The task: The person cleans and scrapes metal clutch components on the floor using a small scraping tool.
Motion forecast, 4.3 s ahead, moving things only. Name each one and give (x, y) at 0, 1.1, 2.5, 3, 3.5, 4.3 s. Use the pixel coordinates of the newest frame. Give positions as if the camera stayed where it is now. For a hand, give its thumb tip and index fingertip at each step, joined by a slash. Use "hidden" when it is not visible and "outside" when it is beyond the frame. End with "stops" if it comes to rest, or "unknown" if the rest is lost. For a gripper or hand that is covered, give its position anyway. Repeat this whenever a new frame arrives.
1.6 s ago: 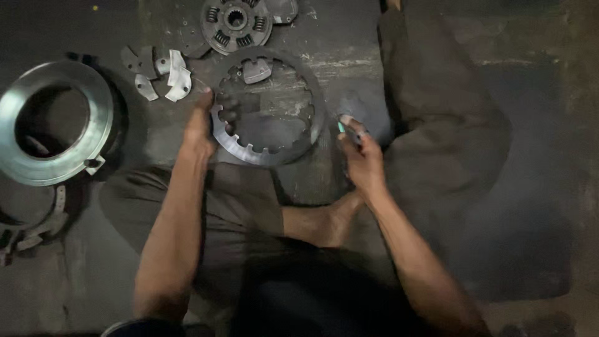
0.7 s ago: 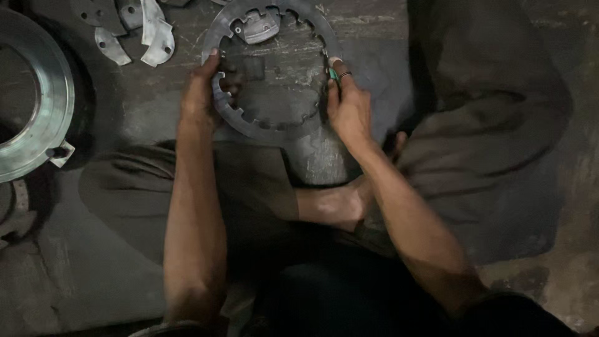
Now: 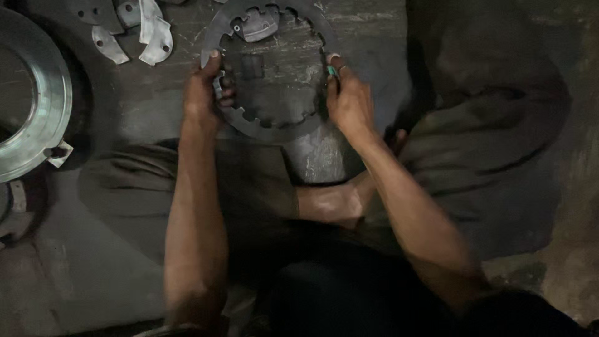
dark toothed metal ring: (271, 66) (270, 66) (282, 66) (278, 58) (286, 52) (266, 11)
green utility knife: (332, 73) (330, 74) hidden hidden hidden (335, 115)
left hand: (215, 50)/(221, 66) (213, 50)/(219, 66) (230, 55)/(237, 60) (229, 46)/(239, 59) (238, 43)/(244, 48) (216, 18)/(227, 29)
right hand: (333, 76)/(334, 55) (332, 75)/(333, 56) (287, 62)/(292, 41) unknown

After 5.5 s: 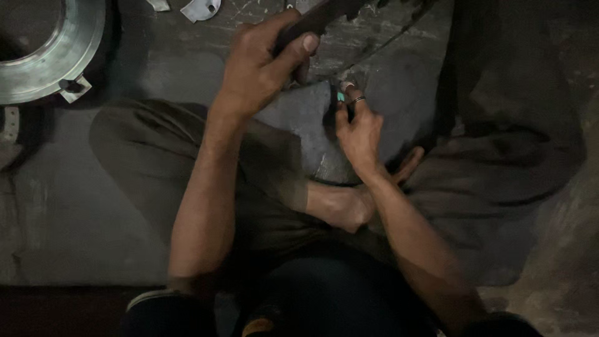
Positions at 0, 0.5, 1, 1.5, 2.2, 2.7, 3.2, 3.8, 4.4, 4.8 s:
green utility knife: (342, 103) (339, 104) (335, 105) (337, 118) (335, 117) (337, 111) (339, 112) (340, 111) (358, 99) (361, 99)
right hand: (344, 105)/(350, 85) (342, 107)/(347, 88) (339, 110)/(343, 91) (337, 105)/(338, 89) (338, 107)/(338, 93) (337, 111)/(344, 91) (336, 115)/(345, 93) (335, 115)/(343, 92) (354, 107)/(365, 81) (355, 105)/(366, 81)

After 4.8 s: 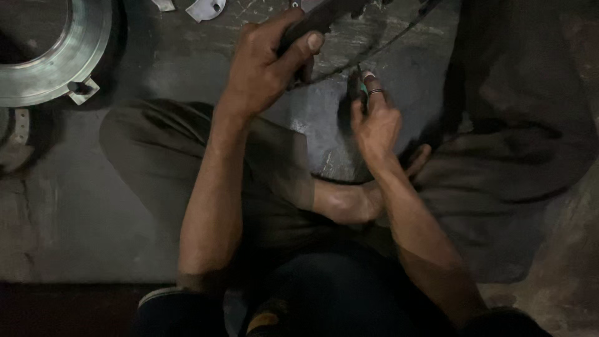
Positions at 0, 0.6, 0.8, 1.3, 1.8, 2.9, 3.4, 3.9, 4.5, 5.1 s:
green utility knife: (364, 95) (361, 95) (364, 92) (358, 96) (357, 95) (362, 115) (361, 100) (353, 104) (382, 92) (379, 84)
right hand: (358, 101)/(370, 76) (357, 99)/(367, 75) (362, 99)/(370, 80) (358, 100)/(366, 86) (356, 99)/(362, 85) (360, 95)/(359, 86) (358, 101)/(366, 77) (353, 106)/(360, 82) (375, 93)/(386, 65) (378, 87)/(384, 68)

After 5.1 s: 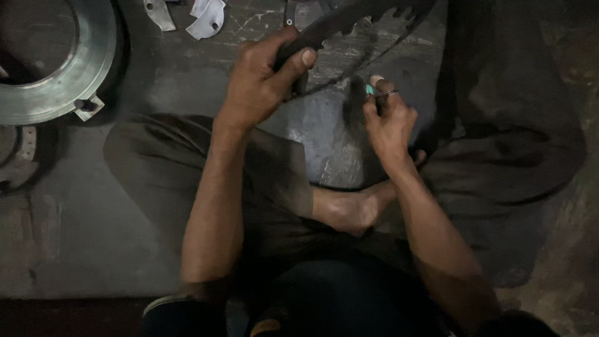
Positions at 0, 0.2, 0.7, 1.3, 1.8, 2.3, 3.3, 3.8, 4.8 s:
dark toothed metal ring: (357, 41) (359, 40) (359, 48) (326, 48) (328, 73) (307, 79) (308, 78) (312, 78) (317, 76)
green utility knife: (372, 96) (370, 94) (421, 118) (421, 116) (418, 121) (374, 126) hidden hidden (329, 47)
left hand: (314, 52)/(308, 63) (315, 52)/(308, 59) (320, 56)/(315, 63) (284, 32)/(294, 45) (260, 64)/(285, 75) (250, 70)/(276, 79) (262, 69)/(281, 80) (263, 69)/(279, 82) (268, 71)/(284, 85)
right hand: (371, 99)/(376, 81) (370, 96)/(377, 77) (427, 95)/(426, 83) (423, 104)/(433, 82) (419, 107)/(426, 89) (374, 112)/(378, 89) (309, 71)/(303, 46) (315, 71)/(309, 39) (335, 54)/(339, 20)

